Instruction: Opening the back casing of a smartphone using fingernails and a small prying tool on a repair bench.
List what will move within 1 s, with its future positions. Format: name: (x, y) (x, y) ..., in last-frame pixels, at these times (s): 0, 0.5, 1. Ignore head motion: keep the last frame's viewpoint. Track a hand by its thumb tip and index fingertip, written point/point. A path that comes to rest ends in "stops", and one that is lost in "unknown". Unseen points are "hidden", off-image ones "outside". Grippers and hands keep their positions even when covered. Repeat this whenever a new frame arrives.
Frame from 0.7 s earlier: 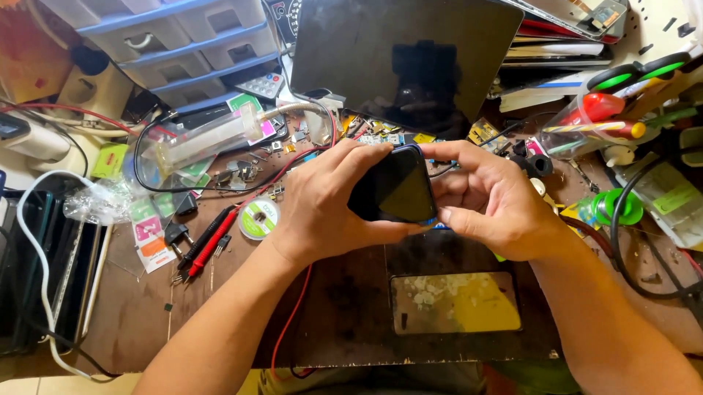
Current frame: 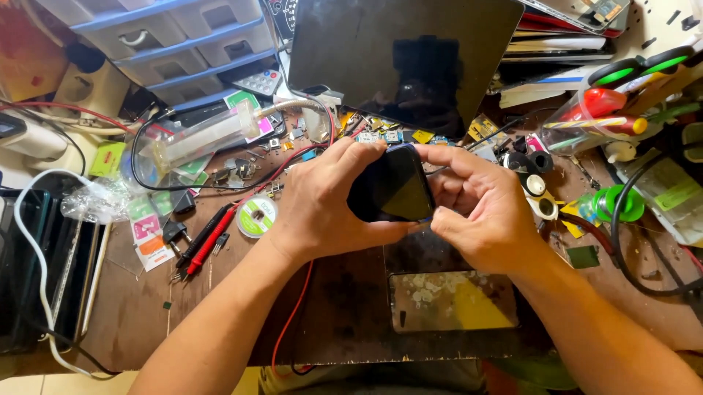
black smartphone: (391, 185) (397, 198) (396, 207)
left hand: (412, 223)/(382, 149) (416, 230)/(393, 164) (410, 243)/(398, 175)
right hand: (435, 210)/(410, 152) (436, 211)/(407, 158) (415, 246)/(402, 173)

